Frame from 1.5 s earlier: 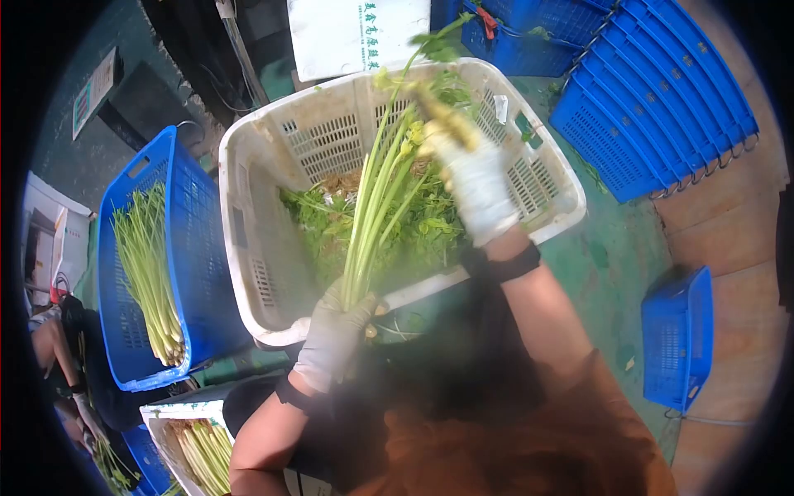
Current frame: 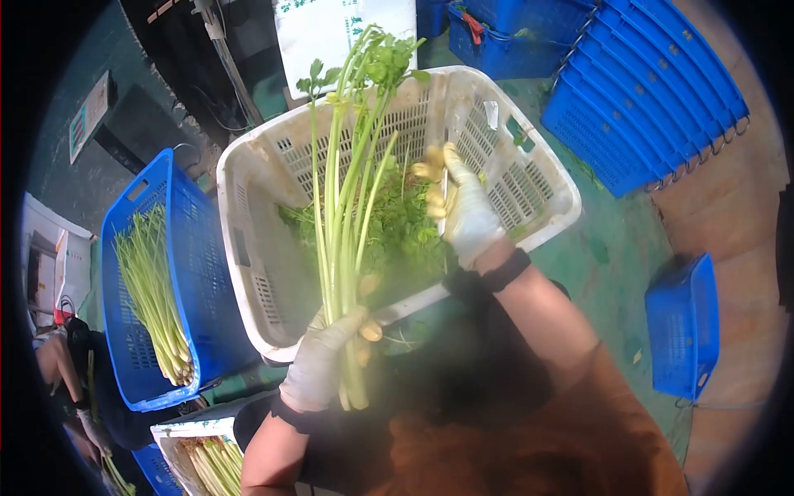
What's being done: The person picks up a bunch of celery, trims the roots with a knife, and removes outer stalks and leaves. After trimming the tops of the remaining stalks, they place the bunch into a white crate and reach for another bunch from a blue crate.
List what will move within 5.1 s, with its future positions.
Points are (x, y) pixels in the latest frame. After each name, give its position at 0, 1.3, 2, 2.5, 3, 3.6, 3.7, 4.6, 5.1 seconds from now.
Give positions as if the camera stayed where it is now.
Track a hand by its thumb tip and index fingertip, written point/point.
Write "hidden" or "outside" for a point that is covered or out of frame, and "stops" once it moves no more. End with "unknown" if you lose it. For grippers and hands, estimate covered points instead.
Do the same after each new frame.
large celery bunch: (342, 236) (352, 241) (333, 234) (327, 228) (330, 234) (318, 243) (320, 240) (326, 246) (369, 238)
small white-handled knife: (444, 184) hidden (367, 223) (369, 205) (352, 185) (372, 202) (373, 201) hidden hidden
left hand: (360, 312)/(366, 286) (374, 275)/(366, 243) (357, 267)/(357, 254) (347, 271)/(358, 258) (344, 260)/(353, 240) (328, 261)/(356, 253) (331, 263)/(345, 243) (334, 270)/(352, 251) (375, 293)/(378, 280)
right hand: (448, 144)/(429, 147) (363, 177)/(360, 168) (371, 218)/(350, 219) (372, 183)/(369, 236) (360, 202)/(347, 194) (379, 185)/(357, 175) (380, 182)/(359, 162) (414, 180)/(381, 159) (437, 139)/(445, 101)

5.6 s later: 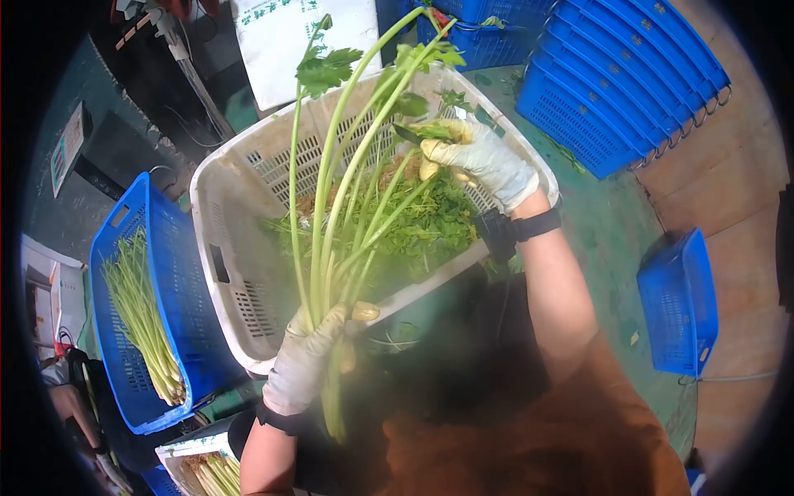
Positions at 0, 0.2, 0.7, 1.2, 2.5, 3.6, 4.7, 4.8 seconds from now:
large celery bunch: (333, 242) (327, 247) (331, 246) (347, 246) (333, 249) (329, 255) stops
small white-handled knife: (416, 136) (485, 126) (438, 110) (433, 171) (431, 158) (434, 162) (410, 133) (396, 106)
left hand: (339, 309)/(346, 285) (333, 308)/(350, 292) (337, 315)/(349, 289) (351, 313)/(358, 301) (336, 325)/(354, 322) (338, 332)/(354, 312) (338, 323)/(351, 307) (337, 322)/(349, 307)
right hand: (429, 144)/(412, 128) (475, 96)/(462, 91) (450, 100)/(438, 105) (413, 134)/(403, 139) (417, 140)/(406, 143) (420, 135)/(406, 137) (408, 111)/(395, 102) (400, 115)/(394, 106)

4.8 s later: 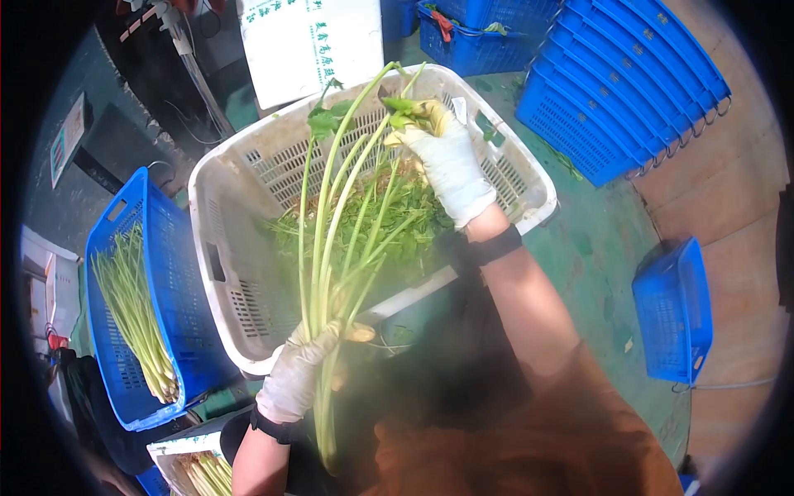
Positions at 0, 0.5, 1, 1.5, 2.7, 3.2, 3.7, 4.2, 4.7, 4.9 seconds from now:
large celery bunch: (328, 260) (335, 271) (346, 270) (337, 277) (80, 341) (134, 337) (135, 323) (137, 316) stops
small white-handled knife: (399, 109) (397, 187) (377, 150) (462, 121) hidden hidden hidden hidden hidden hidden
left hand: (335, 325)/(347, 309) (347, 321)/(353, 314) (349, 323)/(356, 317) (345, 328)/(356, 322) (58, 327)/(56, 318) (139, 331)/(117, 336) (150, 348)/(137, 329) (161, 341)/(139, 327) (140, 353)/(129, 343) (172, 385)/(157, 346)
right hand: (403, 119)/(397, 109) (369, 152)/(348, 145) (377, 129)/(364, 133) (467, 101)/(446, 111) (368, 233)/(356, 211) (352, 262)/(341, 239) (342, 272)/(332, 251) (376, 258)/(364, 233) (383, 258)/(373, 233) (381, 260)/(372, 235)

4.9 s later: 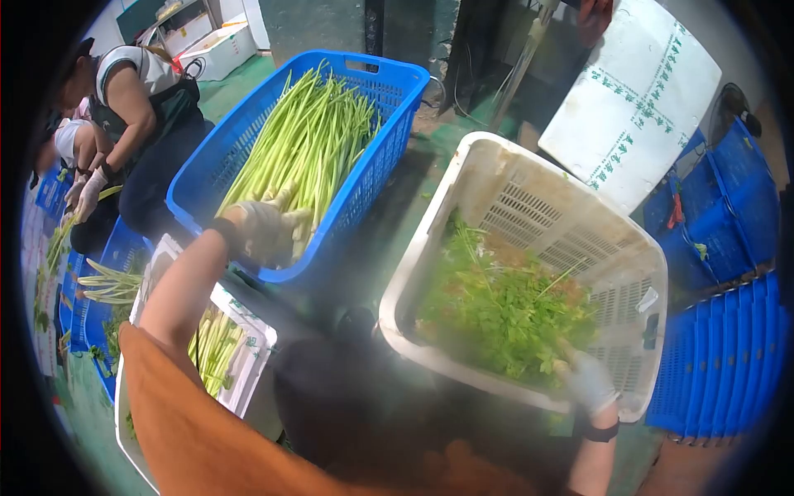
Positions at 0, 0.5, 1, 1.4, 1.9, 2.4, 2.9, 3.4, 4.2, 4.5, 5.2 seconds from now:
left hand: (274, 247)/(298, 204) (249, 210)/(251, 198) (237, 188)/(235, 167) (230, 190)/(223, 200) (225, 208)/(221, 169) (314, 230)/(342, 208) (302, 182)/(287, 141) (220, 367)/(207, 346) (251, 347)/(257, 347) (215, 355)/(213, 337) (199, 304)/(206, 286)
right hand: (556, 365)/(563, 342) (554, 367)/(561, 344) (556, 370)/(562, 345) (549, 369)/(555, 344) (536, 359)/(542, 335) (539, 358)/(545, 334) (564, 356)/(587, 317) (564, 355)/(564, 337) (531, 371)/(529, 350) (531, 367)/(527, 346) (550, 368)/(545, 346)

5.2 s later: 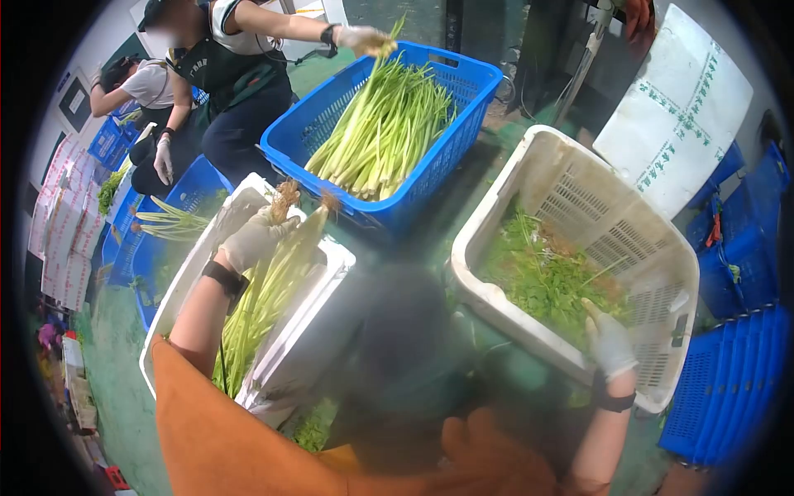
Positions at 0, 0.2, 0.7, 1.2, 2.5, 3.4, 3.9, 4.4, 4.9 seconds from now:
small white-handled knife: hidden hidden (577, 271) (623, 274) (668, 269) (633, 285) (655, 280) (675, 275) (688, 285)
slender celery bunch: (252, 273) (250, 268) (346, 238) (478, 287) (621, 221) (616, 272) (612, 270) (619, 286) (615, 271)
left hand: (294, 217)/(302, 206) (292, 223)/(293, 204) (462, 194)/(452, 185) (571, 280)/(581, 264) (654, 347)/(656, 337) (607, 299)/(601, 300) (601, 280)/(601, 295) (600, 308)/(600, 292) (603, 302)/(606, 302)
right hand: (589, 324)/(586, 303) (586, 324)/(583, 302) (581, 293)/(583, 271) (610, 257)/(615, 243) (669, 275)/(636, 270) (623, 273)/(625, 265) (629, 275)/(617, 262) (669, 260)/(661, 250) (704, 283)/(685, 247)

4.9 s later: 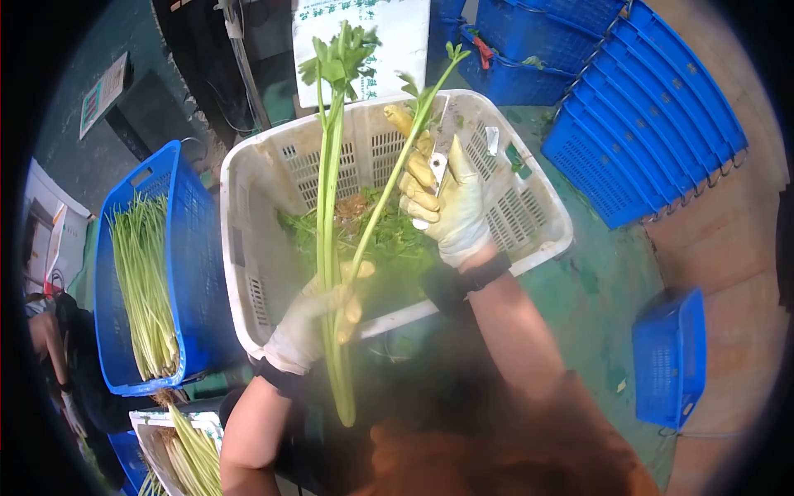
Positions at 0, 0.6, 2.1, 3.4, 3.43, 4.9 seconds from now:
small white-handled knife: (440, 155) (471, 124) (441, 163) (450, 149) (447, 141) (456, 170)
slender celery bunch: (337, 242) (347, 250) (346, 249) (377, 237) (376, 243) (86, 247)
left hand: (348, 289)/(367, 269) (356, 290)/(374, 277) (355, 286)/(362, 263) (370, 292)/(368, 245) (371, 292)/(368, 245) (102, 258)/(83, 227)
right hand: (460, 131)/(397, 126) (484, 112)/(458, 103) (451, 129)/(430, 129) (452, 137)/(443, 132) (450, 136)/(443, 131) (456, 173)/(471, 142)

